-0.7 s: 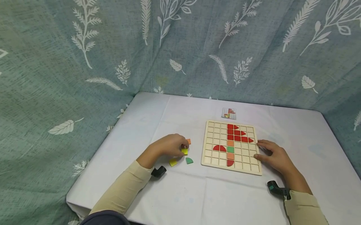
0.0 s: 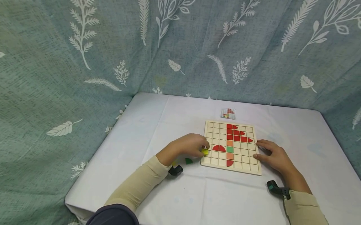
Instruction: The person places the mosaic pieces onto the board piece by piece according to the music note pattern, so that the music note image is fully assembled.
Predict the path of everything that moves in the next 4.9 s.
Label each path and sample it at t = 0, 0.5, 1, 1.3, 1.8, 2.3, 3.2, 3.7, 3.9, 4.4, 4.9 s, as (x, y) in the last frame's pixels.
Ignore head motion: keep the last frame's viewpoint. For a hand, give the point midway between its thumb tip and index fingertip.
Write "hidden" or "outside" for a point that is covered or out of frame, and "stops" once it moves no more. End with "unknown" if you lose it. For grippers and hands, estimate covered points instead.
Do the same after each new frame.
yellow square tile: (205, 152) (218, 156) (223, 156) (222, 156) (223, 156) (224, 155) hidden hidden hidden (223, 156) (223, 156)
left hand: (198, 152) (211, 155) (215, 157) (216, 158) (214, 157) (218, 157) (221, 156) (225, 158) (225, 158) (205, 149) (182, 141)

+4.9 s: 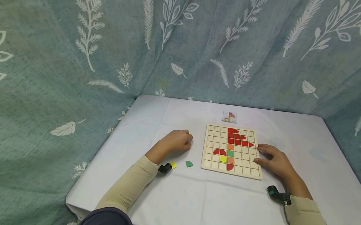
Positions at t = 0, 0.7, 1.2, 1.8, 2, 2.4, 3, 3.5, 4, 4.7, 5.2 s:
orange square tile: hidden (204, 152) (213, 156) hidden hidden hidden hidden hidden hidden (215, 158) (215, 158)
left hand: (183, 143) (199, 154) (207, 158) (210, 160) (212, 160) (215, 158) (213, 159) (215, 159) (213, 159) (190, 150) (182, 162)

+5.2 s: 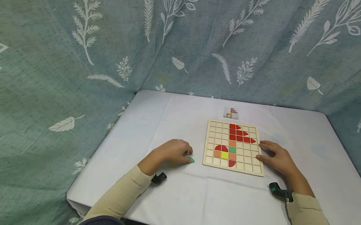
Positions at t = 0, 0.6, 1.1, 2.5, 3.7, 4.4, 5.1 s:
yellow square tile: hidden hidden (175, 160) (224, 164) (226, 164) hidden hidden
left hand: (184, 158) (179, 158) (169, 160) (214, 163) (215, 163) (219, 163) (226, 162)

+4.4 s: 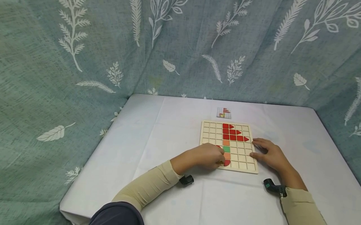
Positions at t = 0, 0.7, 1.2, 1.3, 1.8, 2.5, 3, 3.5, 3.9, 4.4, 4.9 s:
green quarter-circle tile: (183, 162) (183, 162) (183, 162) (183, 162) (183, 162) (185, 156) (185, 156) (188, 158) (200, 159) (209, 162) (213, 161)
left hand: (212, 163) (219, 162) (219, 165) (217, 164) (192, 155) (180, 158) (178, 157) (181, 159) (193, 161) (203, 164) (205, 163)

